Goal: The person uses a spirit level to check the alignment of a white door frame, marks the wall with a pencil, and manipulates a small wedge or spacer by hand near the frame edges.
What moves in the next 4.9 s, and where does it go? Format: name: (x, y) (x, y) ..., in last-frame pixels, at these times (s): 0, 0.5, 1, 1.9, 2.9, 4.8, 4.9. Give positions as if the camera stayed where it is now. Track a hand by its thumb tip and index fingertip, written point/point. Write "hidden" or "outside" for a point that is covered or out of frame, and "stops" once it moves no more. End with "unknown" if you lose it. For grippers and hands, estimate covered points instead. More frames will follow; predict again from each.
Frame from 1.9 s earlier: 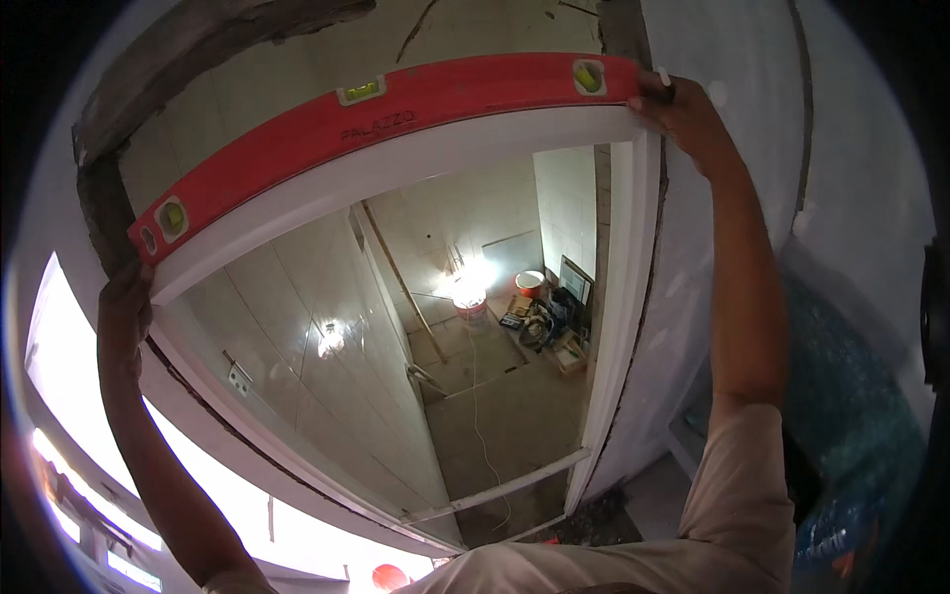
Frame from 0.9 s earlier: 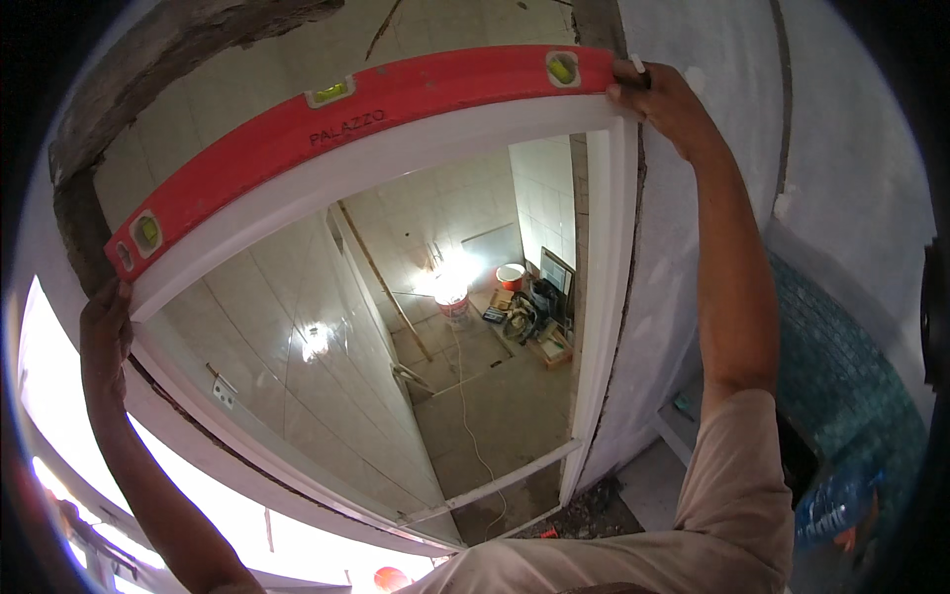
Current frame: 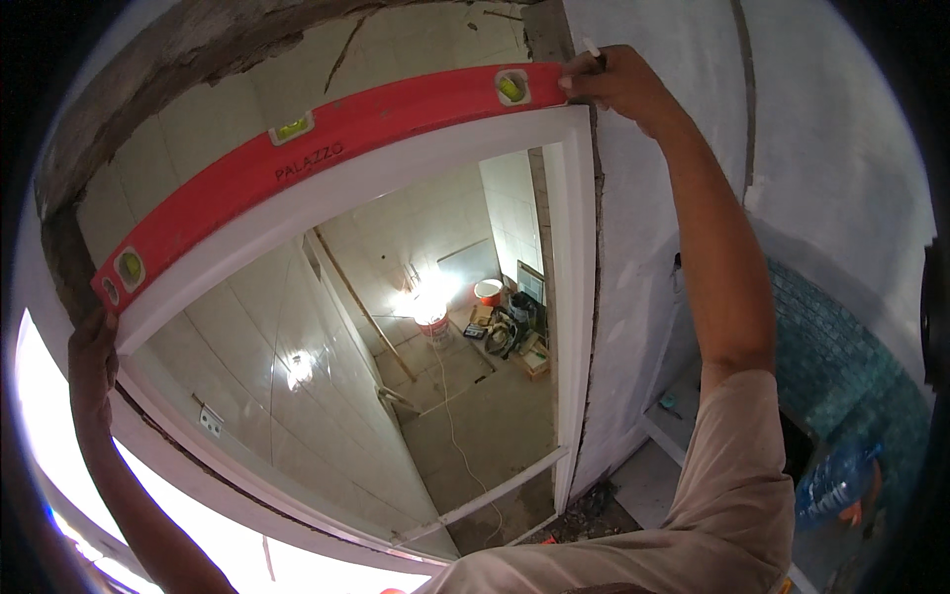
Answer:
red spirit level: (300, 148) (324, 137) (330, 133) stops
black marker pen with white end: (597, 56) (603, 54) (623, 72) (635, 89) (632, 92) stops
left hand: (110, 309)/(114, 308) (121, 301)/(127, 307) (123, 299)/(130, 302) (127, 295)/(139, 300) (295, 167)/(278, 100) (304, 199)/(305, 172) (311, 200)/(307, 175)
right hand: (564, 79)/(569, 78) (574, 80)/(585, 83) (588, 92)/(595, 96) (589, 98)/(592, 98) stops

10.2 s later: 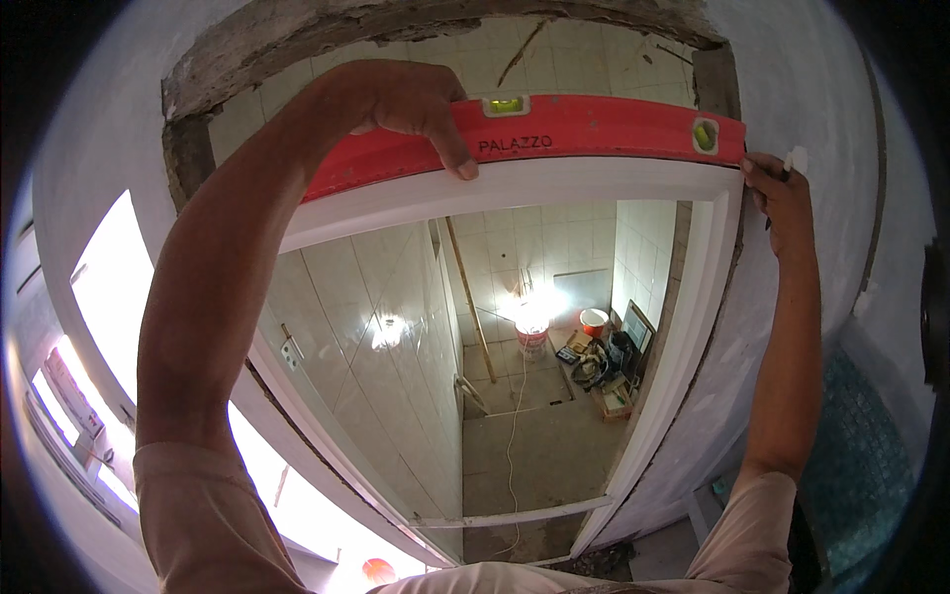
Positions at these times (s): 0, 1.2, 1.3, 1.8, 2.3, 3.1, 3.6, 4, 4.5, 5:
black marker pen with white end: (784, 175) (784, 176) (784, 177) (783, 176) (783, 176) (781, 176) (796, 183) (802, 233) (777, 217) (772, 214)
left hand: (462, 184)/(466, 153) (461, 186)/(467, 153) (463, 185)/(469, 156) (462, 184)/(469, 156) (461, 182)/(466, 144) (462, 183)/(469, 153) (477, 179)/(472, 151) (449, 165)/(450, 115) (448, 187)/(445, 126) (449, 179)/(454, 146)
right hand: (744, 163)/(743, 162) (745, 161)/(742, 162) (746, 162)/(743, 162) (744, 162)/(743, 163) (745, 163)/(741, 164) (745, 162)/(742, 167) (763, 163)/(756, 170) (827, 224)/(790, 209) (760, 193)/(763, 192) (755, 191)/(759, 190)

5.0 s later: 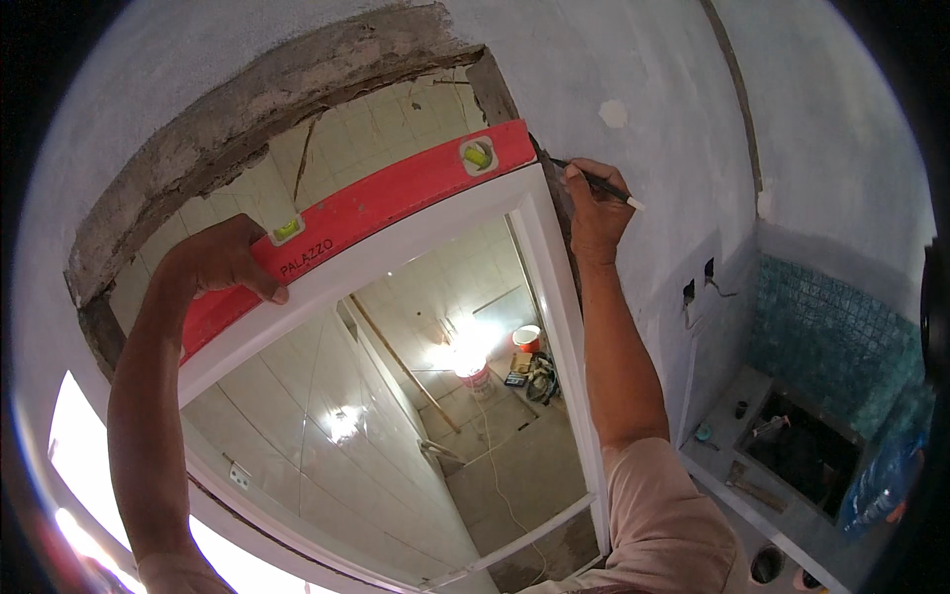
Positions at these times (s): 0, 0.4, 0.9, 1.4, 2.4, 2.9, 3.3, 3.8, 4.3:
black marker pen with white end: (598, 183) (598, 183) (599, 183) (600, 184) (643, 170) (601, 165) stops
right hand: (571, 170)/(576, 167) (568, 172)/(575, 168) (571, 171)/(577, 167) (573, 170)/(578, 167) (634, 153)/(608, 155) (569, 157)/(573, 153) stops

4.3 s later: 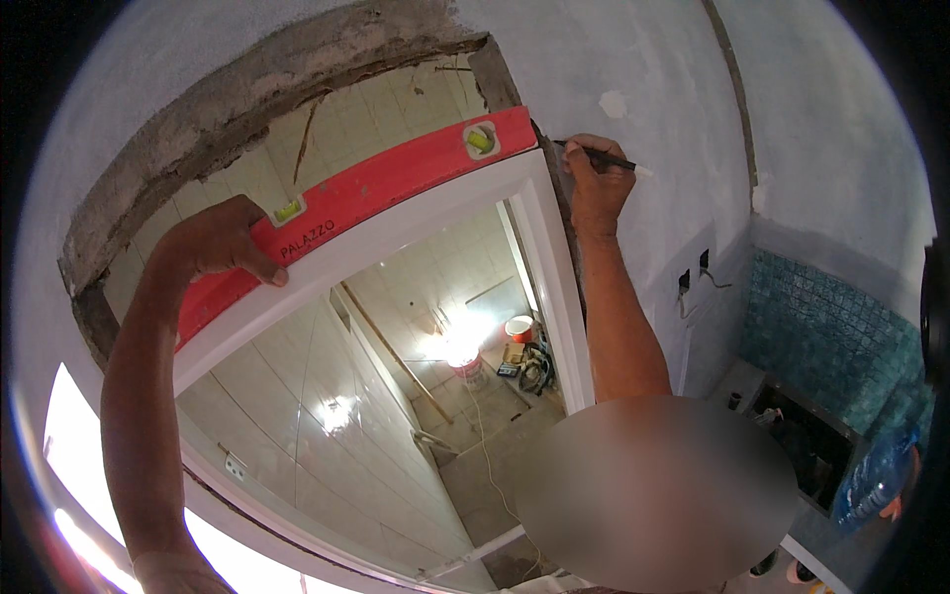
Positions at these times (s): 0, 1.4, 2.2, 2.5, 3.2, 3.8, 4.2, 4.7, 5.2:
red spirit level: (298, 227) (298, 229) (298, 228) (300, 228) (324, 206) (331, 199) (328, 196) (326, 197) (335, 192)
black marker pen with white end: (603, 156) (614, 152) (613, 152) (614, 151) (597, 98) (594, 109) (596, 109) stops
left hand: (272, 288)/(272, 248) (273, 294)/(273, 239) (270, 286)/(276, 248) (271, 287)/(273, 246) (293, 271)/(294, 215) (300, 257)/(300, 209) (296, 249)/(297, 194) (303, 260)/(308, 205) (299, 250)/(302, 188)
right hand: (570, 147)/(576, 143) (586, 137)/(589, 137) (586, 137)/(589, 138) (589, 135)/(587, 137) (563, 111)/(566, 115) (559, 103)/(562, 113) (560, 103)/(564, 112) (561, 104)/(565, 113) (588, 112)/(589, 119)

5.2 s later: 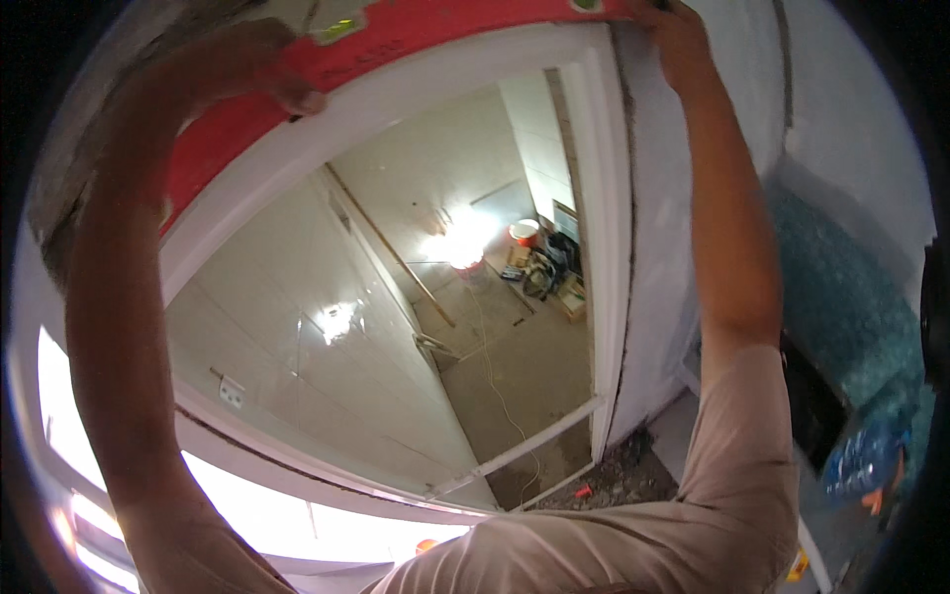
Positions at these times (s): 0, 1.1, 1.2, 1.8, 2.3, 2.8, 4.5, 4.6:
red spirit level: (349, 52) (364, 65) (359, 66) (339, 62) (333, 62) (292, 59) (59, 222) (60, 223)
black marker pen with white end: (662, 4) (662, 10) (661, 10) outside (672, 30) (685, 64) (663, 54) (663, 55)
left hand: (301, 112)/(306, 51) (311, 132)/(317, 93) (312, 132)/(322, 92) (285, 125)/(279, 63) (297, 124)/(282, 70) (260, 115)/(251, 61) (84, 289)/(80, 243) (85, 288)/(80, 243)
right hand: (646, 5)/(646, 11) (630, 2)/(627, 6) (629, 1)/(625, 5) outside outside (667, 32)/(657, 32) (632, 35)/(637, 34) (632, 35)/(637, 34)

